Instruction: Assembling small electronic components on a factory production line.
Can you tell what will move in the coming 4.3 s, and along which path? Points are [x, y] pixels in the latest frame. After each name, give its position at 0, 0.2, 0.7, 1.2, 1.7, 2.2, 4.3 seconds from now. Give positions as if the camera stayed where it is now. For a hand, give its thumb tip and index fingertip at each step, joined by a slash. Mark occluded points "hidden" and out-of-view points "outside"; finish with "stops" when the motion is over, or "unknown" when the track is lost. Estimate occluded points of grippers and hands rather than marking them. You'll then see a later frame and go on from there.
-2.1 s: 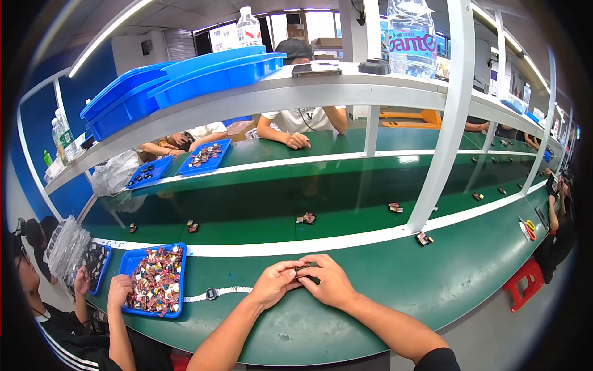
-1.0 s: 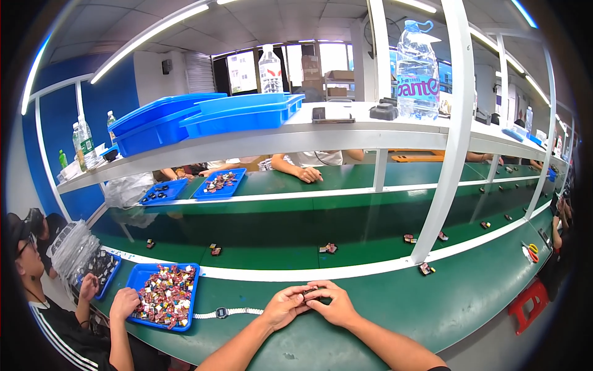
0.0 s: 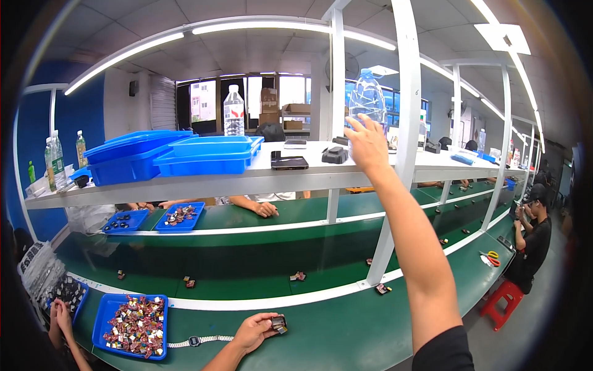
large Ganten water bottle: [367, 111] [375, 112] [384, 119] stops
small black device: [335, 156] [335, 156] [350, 150] [363, 154] stops
black smartphone: [289, 161] [289, 161] [289, 161] [284, 161] [311, 147] [324, 142] [340, 152]
small electronic module in black case: [298, 276] [298, 276] [298, 276] [298, 276] [298, 276] [298, 276] [310, 330]
right hand: [353, 137]/[345, 130] [357, 136]/[355, 133] [347, 157]/[352, 151] [290, 170]/[280, 160] [325, 152]/[322, 144] [332, 143]/[330, 135] [315, 338]/[308, 319]

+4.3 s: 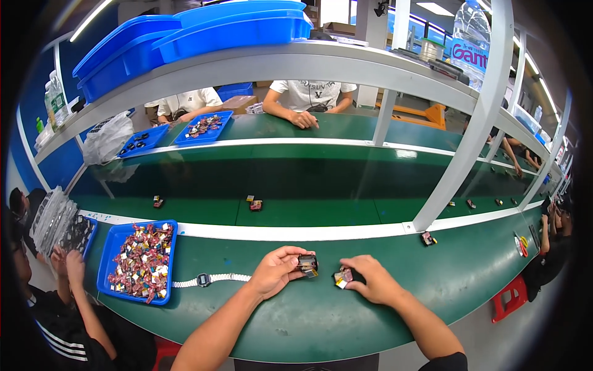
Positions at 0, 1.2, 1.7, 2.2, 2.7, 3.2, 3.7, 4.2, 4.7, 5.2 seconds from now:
small electronic module in black case: [308, 264] [308, 262] [309, 261] [361, 206] [396, 209] stops
small electronic module in black case: [344, 276] hidden hidden [342, 282] [338, 280] [302, 270] [303, 264] stops
left hand: [298, 258]/[305, 252] [295, 254]/[301, 248] [292, 252]/[295, 245] [293, 248]/[301, 238] [298, 258]/[303, 251] [293, 254]/[301, 262] [296, 258]/[303, 250] [303, 263]/[309, 255] [301, 270]/[306, 254] [298, 266]/[304, 252]
right hand: [348, 287]/[344, 262] [310, 261]/[306, 256] [303, 261]/[303, 252] [355, 209]/[359, 200] [343, 289]/[341, 263] [313, 273]/[302, 242] [312, 272]/[310, 266] [312, 273]/[311, 267] [311, 270]/[311, 266] [308, 269]/[307, 264]

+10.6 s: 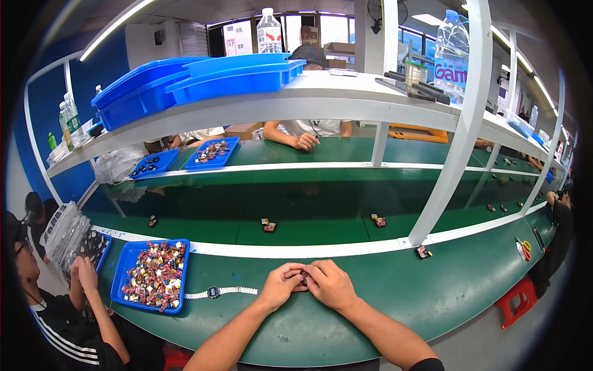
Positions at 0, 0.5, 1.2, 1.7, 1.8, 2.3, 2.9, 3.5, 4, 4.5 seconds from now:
small electronic module in black case: [379, 221] [379, 221] [379, 221] [379, 221] [379, 221] [405, 219] [361, 248] [341, 287] stops
right hand: [308, 278]/[308, 271] [309, 278]/[309, 272] [308, 280]/[314, 269] [307, 280]/[315, 269] [308, 280]/[317, 269] [386, 222]/[389, 207] [367, 251]/[364, 245] [307, 282]/[314, 268] [312, 280]/[315, 272] [313, 278]/[314, 271]

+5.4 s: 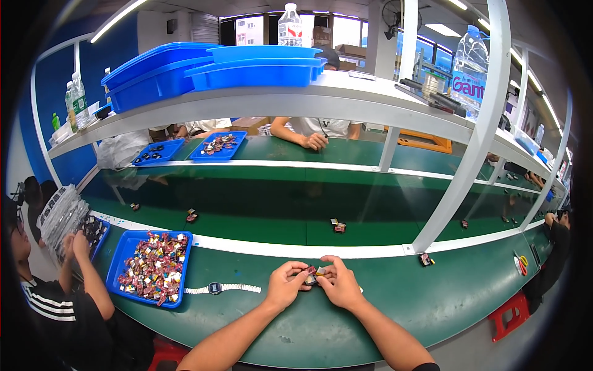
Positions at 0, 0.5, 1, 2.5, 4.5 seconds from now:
small electronic module in black case: [312, 275] [312, 276] [311, 274] [319, 274] [377, 230]
small electronic module in black case: [359, 289] [359, 289] [359, 289] [359, 289] [316, 290]
left hand: [306, 272]/[306, 267] [308, 273]/[307, 268] [307, 274]/[306, 270] [306, 273]/[305, 269] [302, 270]/[314, 277]
right hand: [318, 279]/[323, 261] [317, 279]/[322, 270] [315, 279]/[318, 275] [320, 283]/[317, 270] [314, 293]/[307, 267]

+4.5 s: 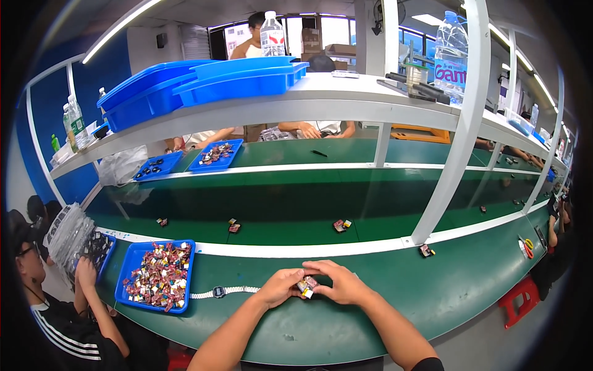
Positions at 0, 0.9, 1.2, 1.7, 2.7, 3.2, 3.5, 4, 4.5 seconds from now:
small electronic module in black case: [307, 286] [307, 276] stops
left hand: [301, 269]/[315, 276] [302, 273]/[306, 267] [305, 279]/[308, 268] [304, 275]/[309, 268] [301, 273]/[308, 268] [300, 274]/[305, 268] stops
right hand: [314, 291]/[306, 266] [312, 282]/[309, 276] [311, 280]/[310, 276] [310, 284]/[310, 280] [307, 283]/[305, 274] [308, 283]/[307, 275] [307, 280]/[304, 273] [309, 280]/[306, 273] [311, 276]/[310, 269]

